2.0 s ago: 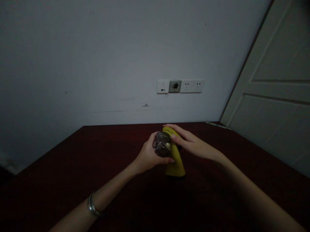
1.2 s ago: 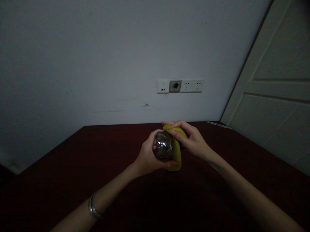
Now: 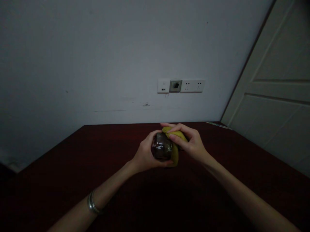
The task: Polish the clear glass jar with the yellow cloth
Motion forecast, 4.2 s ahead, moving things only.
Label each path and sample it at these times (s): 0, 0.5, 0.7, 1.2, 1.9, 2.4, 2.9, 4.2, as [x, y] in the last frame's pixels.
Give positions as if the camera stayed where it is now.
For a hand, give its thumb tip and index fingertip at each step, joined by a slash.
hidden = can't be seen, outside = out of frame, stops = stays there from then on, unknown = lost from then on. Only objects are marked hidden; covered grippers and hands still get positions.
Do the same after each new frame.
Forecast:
clear faceted glass jar: [162, 146] [162, 148] [161, 147] [164, 150] [166, 150] [167, 151] [162, 146] [163, 147]
left hand: [172, 163]/[162, 133] [172, 166]/[162, 134] [171, 162]/[162, 133] [173, 167]/[165, 137] [173, 163]/[166, 138] [174, 164]/[168, 140] [176, 161]/[165, 136] [171, 159]/[161, 133]
right hand: [169, 137]/[169, 136] [169, 139]/[168, 136] [167, 149]/[161, 149] [164, 150]/[165, 142] [165, 145]/[164, 144] [165, 147]/[163, 146] [166, 154]/[166, 151] [164, 144]/[166, 141]

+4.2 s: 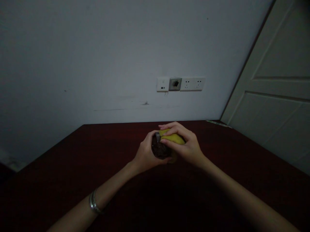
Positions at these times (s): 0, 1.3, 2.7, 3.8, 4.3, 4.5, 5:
clear faceted glass jar: [161, 146] [157, 140] [159, 141] [159, 146] [159, 148] [160, 150] [162, 152]
yellow cloth: [172, 140] [166, 140] [169, 148] [177, 142] stops
left hand: [170, 158]/[159, 132] [169, 153]/[157, 129] [169, 159]/[159, 130] [171, 166]/[158, 131] [170, 166]/[157, 131] [170, 170]/[158, 132] [173, 171]/[161, 133]
right hand: [162, 143]/[164, 139] [166, 136]/[158, 122] [160, 145]/[160, 122] [171, 141]/[165, 134] [168, 140]/[163, 135] [168, 136]/[163, 132] [168, 140]/[162, 134]

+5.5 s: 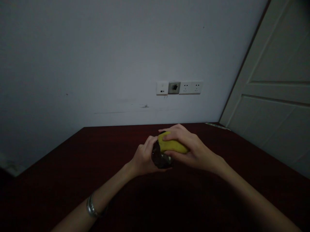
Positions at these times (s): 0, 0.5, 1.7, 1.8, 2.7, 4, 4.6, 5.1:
yellow cloth: [173, 144] [173, 146] [171, 144] [172, 145] [178, 144] [175, 149] [176, 150] [172, 148]
left hand: [171, 168]/[162, 138] [172, 164]/[163, 139] [167, 168]/[156, 136] [166, 168]/[156, 136] [170, 169]/[159, 139] [172, 172]/[161, 137] [172, 170]/[160, 137] [173, 169]/[163, 139]
right hand: [167, 155]/[161, 142] [165, 155]/[162, 148] [162, 150]/[160, 140] [164, 150]/[161, 140] [171, 151]/[163, 142] [168, 154]/[161, 145] [165, 145]/[160, 139] [163, 155]/[158, 149]

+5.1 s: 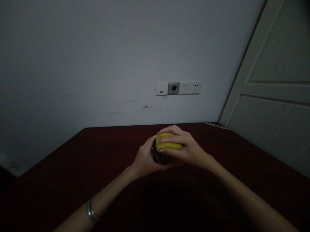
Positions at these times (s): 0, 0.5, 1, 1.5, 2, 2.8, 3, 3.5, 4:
clear faceted glass jar: [161, 151] [161, 152] [161, 150] [159, 144] stops
yellow cloth: [170, 145] [170, 143] [176, 148] [171, 146] [168, 145] [167, 147] [167, 145] stops
left hand: [171, 165]/[161, 137] [173, 168]/[163, 138] [173, 170]/[162, 137] [169, 154]/[162, 142] [166, 150]/[165, 140] [160, 146]/[159, 137] [160, 143]/[160, 136] [163, 150]/[158, 135] [166, 155]/[156, 134]
right hand: [162, 151]/[157, 146] [164, 152]/[158, 147] [170, 144]/[164, 134] [169, 160]/[160, 129] [163, 156]/[159, 126] [166, 133]/[160, 129] [166, 134]/[161, 130] [167, 134]/[161, 132] [163, 140]/[156, 138]

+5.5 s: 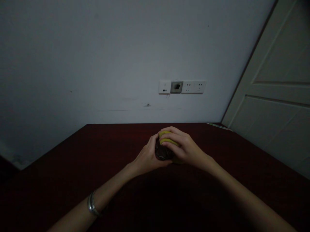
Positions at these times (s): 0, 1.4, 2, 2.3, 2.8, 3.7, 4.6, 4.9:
yellow cloth: [169, 139] [174, 145] [174, 146] [171, 143] [170, 142] [175, 148] [173, 145] [174, 144]
left hand: [171, 163]/[164, 135] [172, 159]/[161, 137] [171, 157]/[160, 139] [169, 154]/[159, 137] [167, 151]/[159, 138] [171, 164]/[161, 140] [171, 161]/[162, 139] [169, 160]/[161, 138]
right hand: [164, 143]/[158, 143] [166, 140]/[162, 139] [166, 140]/[161, 137] [165, 143]/[159, 139] [165, 145]/[158, 139] [167, 139]/[163, 135] [167, 152]/[160, 151] [167, 146]/[161, 142]

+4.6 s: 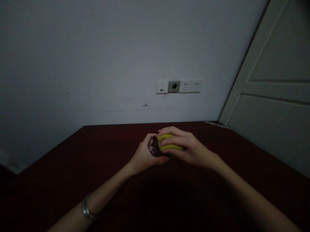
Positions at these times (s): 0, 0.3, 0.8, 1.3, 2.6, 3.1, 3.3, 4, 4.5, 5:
clear faceted glass jar: [159, 146] [159, 145] [158, 142] [155, 137] [157, 136] [156, 140] [156, 142] [161, 149] stops
yellow cloth: [171, 144] [172, 142] [174, 144] [170, 141] [165, 150] [165, 153] [165, 153] [170, 145] [170, 145] [169, 142]
left hand: [169, 160]/[160, 139] [168, 159]/[160, 137] [167, 155]/[160, 137] [161, 141]/[157, 136] [158, 139]/[156, 132] [165, 150]/[156, 136] [165, 153]/[157, 136] [169, 163]/[161, 137] stops
right hand: [165, 151]/[159, 150] [165, 144]/[160, 141] [169, 154]/[162, 149] [166, 143]/[161, 140] [158, 148]/[161, 128] [161, 138]/[158, 131] [164, 135]/[158, 129] [164, 139]/[161, 132] [162, 141]/[161, 141] [163, 143]/[162, 144]

